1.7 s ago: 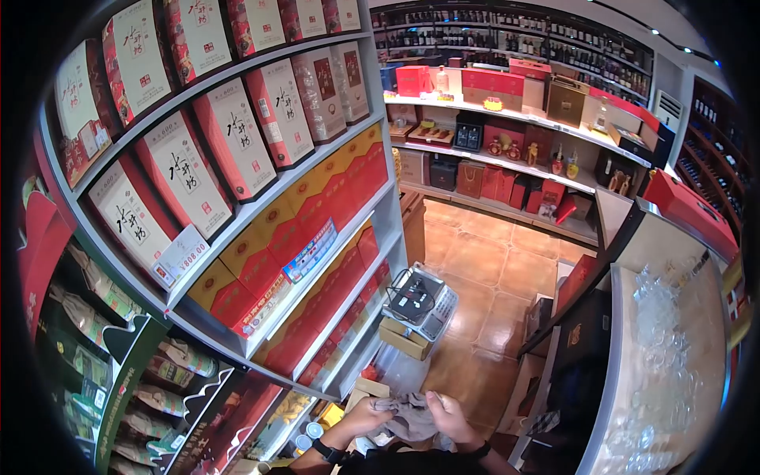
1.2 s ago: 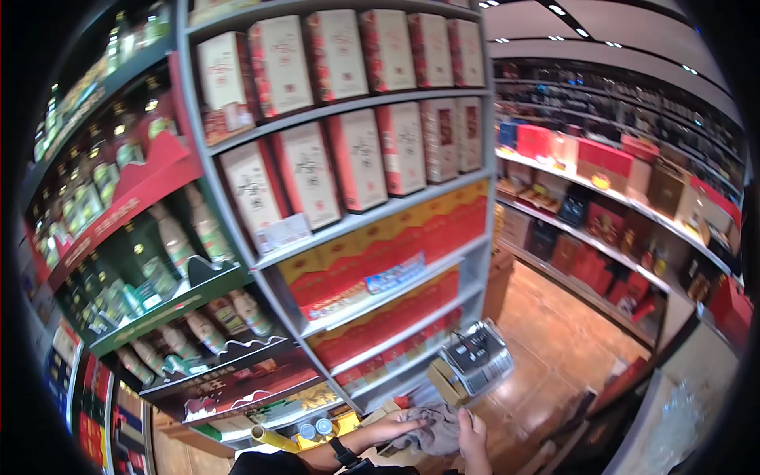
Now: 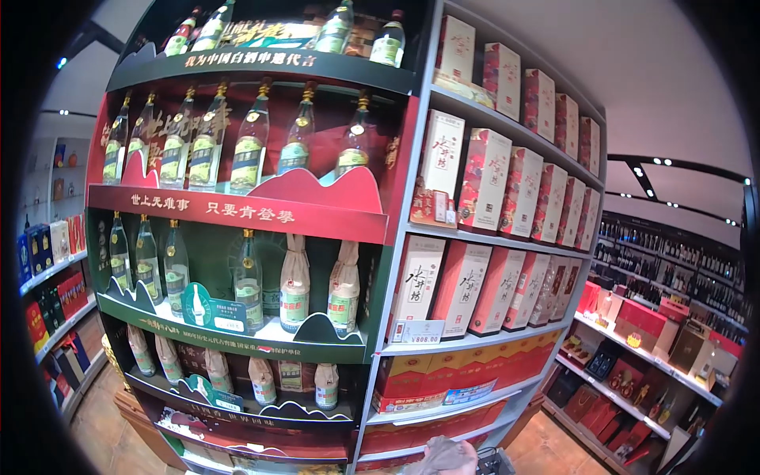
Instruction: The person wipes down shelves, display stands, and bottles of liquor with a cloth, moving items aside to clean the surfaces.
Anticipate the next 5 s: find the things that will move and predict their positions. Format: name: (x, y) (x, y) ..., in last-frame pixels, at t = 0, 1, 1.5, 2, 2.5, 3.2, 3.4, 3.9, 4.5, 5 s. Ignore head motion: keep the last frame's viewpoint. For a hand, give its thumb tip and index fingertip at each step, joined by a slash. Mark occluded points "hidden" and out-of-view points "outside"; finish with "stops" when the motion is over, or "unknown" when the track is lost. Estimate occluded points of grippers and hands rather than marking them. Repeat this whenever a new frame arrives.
gray cleaning cloth: (444, 458) hidden hidden (270, 226) (214, 230) (372, 255) (372, 256) (253, 241) (152, 231) (225, 245)

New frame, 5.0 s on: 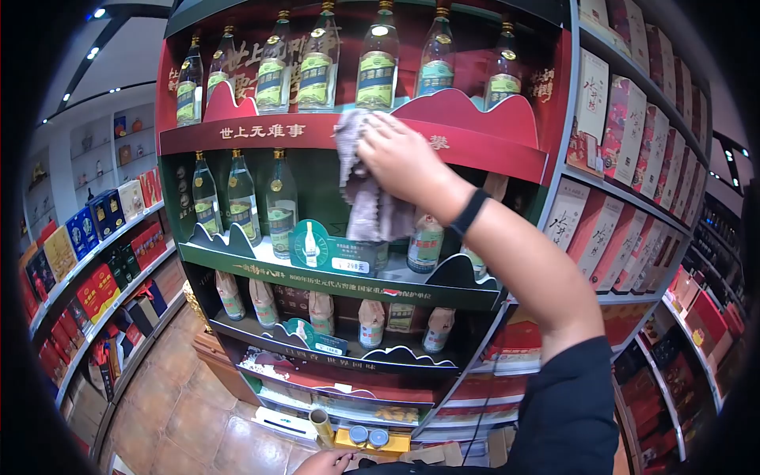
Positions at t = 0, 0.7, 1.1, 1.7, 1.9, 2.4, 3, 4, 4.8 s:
gray cleaning cloth: (360, 176) (458, 416) (412, 457) (338, 457) (305, 454) (269, 444) (284, 448) (285, 448) (318, 431)
left hand: (352, 460)/(353, 457) (428, 458)/(436, 449) (403, 452)/(406, 441) (330, 461)/(335, 450) (294, 450)/(299, 441) (258, 446)/(259, 433) (272, 463)/(280, 447) (276, 464)/(280, 455) (277, 473)/(288, 471)
right hand: (372, 156)/(368, 140) (467, 408)/(458, 387) (429, 469)/(419, 463) (361, 472)/(352, 470) (329, 474)/(320, 470) (298, 465)/(292, 462) (312, 462)/(305, 456) (317, 458)/(318, 453) (354, 420)/(329, 403)

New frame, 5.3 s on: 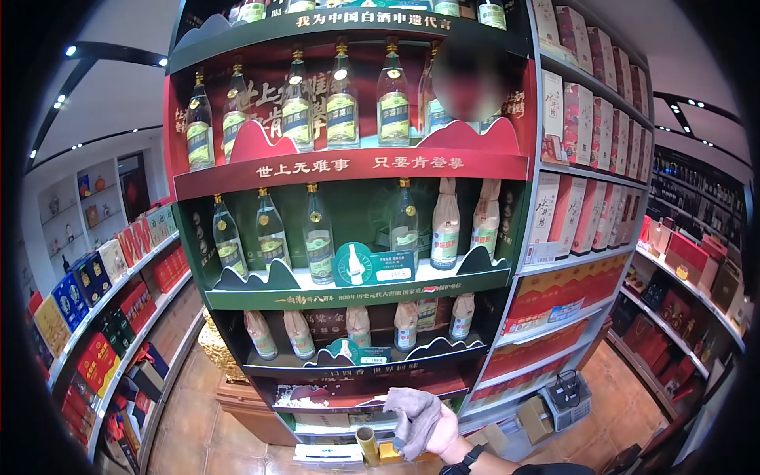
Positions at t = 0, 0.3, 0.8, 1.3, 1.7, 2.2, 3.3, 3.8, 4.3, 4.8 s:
gray cleaning cloth: (412, 419) (402, 433) (382, 451) (387, 447) (346, 425) (380, 389) (334, 168) (354, 174) (335, 176) (254, 190)
left hand: outside outside/(369, 474) outside outside outside outside outside outside outside outside
right hand: (433, 399)/(408, 392) (417, 411)/(398, 410) (395, 425)/(383, 433) (399, 418)/(394, 432) (358, 396)/(346, 403) (400, 369)/(381, 362) (344, 184)/(338, 172) (371, 188)/(361, 178) (347, 199)/(337, 176) (267, 202)/(258, 189)

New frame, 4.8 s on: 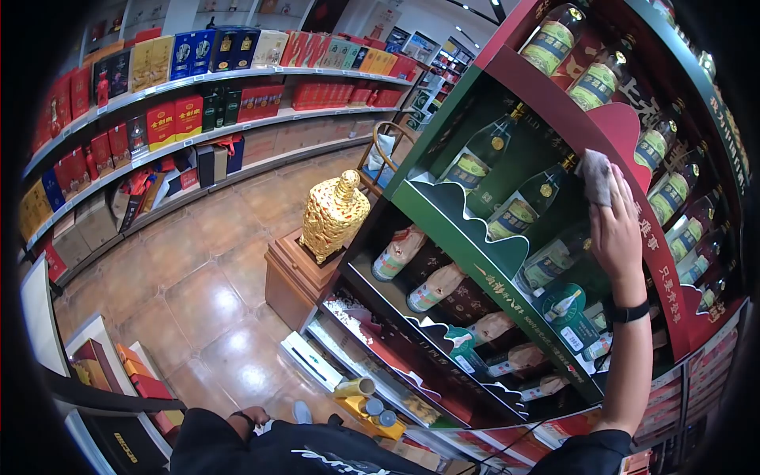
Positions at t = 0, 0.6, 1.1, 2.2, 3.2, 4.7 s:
gray cleaning cloth: (596, 178) (512, 80) (514, 71) (655, 296) (641, 232) (518, 62)
left hand: (270, 419)/(269, 423) (261, 424)/(261, 427) (261, 441)/(257, 440) (265, 420)/(267, 419) (273, 423)/(273, 421) (251, 446)/(250, 447)
right hand: (598, 205)/(600, 183) (518, 108)/(521, 93) (521, 98)/(523, 85) (647, 316)/(656, 302) (634, 258)/(639, 243) (527, 92)/(525, 76)

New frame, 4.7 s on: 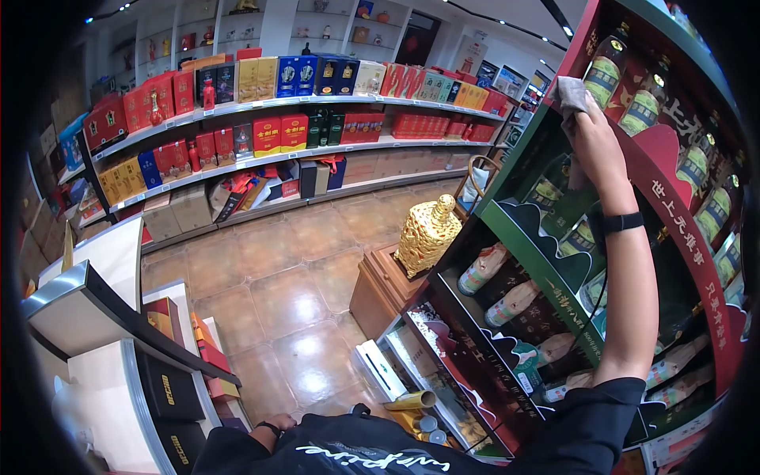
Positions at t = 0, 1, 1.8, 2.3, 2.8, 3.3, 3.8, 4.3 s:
gray cleaning cloth: (571, 99) (428, 395) (359, 409) (399, 408) (475, 439) (475, 443) (469, 452) (467, 440)
left hand: (297, 425)/(295, 427) (403, 395)/(406, 410) (364, 400)/(374, 400) (407, 384)/(414, 383) (459, 451)/(480, 452) (458, 455)/(471, 447) (453, 461)/(489, 442) (448, 461)/(488, 437)
right hand: (580, 123)/(578, 110) (436, 411)/(438, 411) (355, 435)/(364, 436) (410, 437)/(414, 440) (470, 441)/(472, 428) (479, 454)/(482, 435) (470, 457)/(472, 440) (468, 443)/(460, 431)

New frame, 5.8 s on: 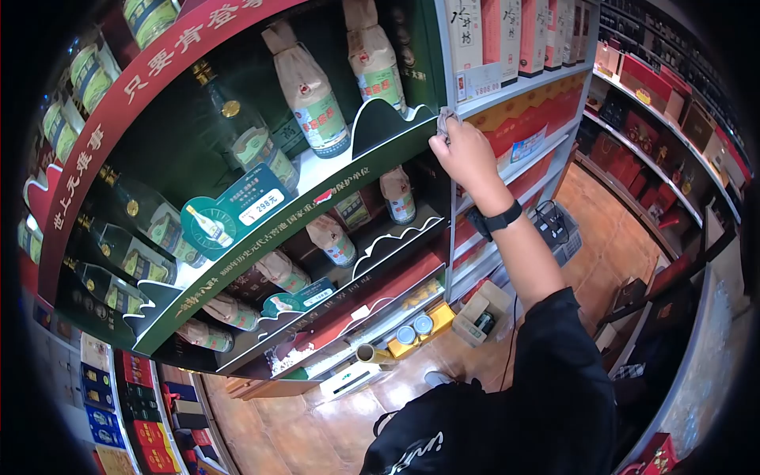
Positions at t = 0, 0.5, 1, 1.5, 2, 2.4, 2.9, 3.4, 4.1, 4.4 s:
gray cleaning cloth: (444, 122) (436, 124) (343, 170) (317, 187) (424, 146) (273, 230) (325, 217) (262, 346) (261, 389) (265, 395)
left hand: (374, 431)/(373, 429) (378, 427)/(378, 425) (381, 424)/(380, 423) (386, 431)/(386, 430) (390, 447)/(393, 447) (375, 442)/(379, 439) (309, 430)/(312, 426) (253, 391)/(243, 371) (266, 398)/(264, 387) (273, 401)/(273, 395)
right hand: (437, 139)/(447, 133) (424, 142)/(434, 137) (348, 189)/(358, 186) (325, 202)/(336, 201) (411, 159)/(420, 159) (279, 244)/(287, 240) (315, 229)/(328, 231) (269, 358)/(265, 352) (277, 404)/(281, 395) (273, 408)/(282, 399)

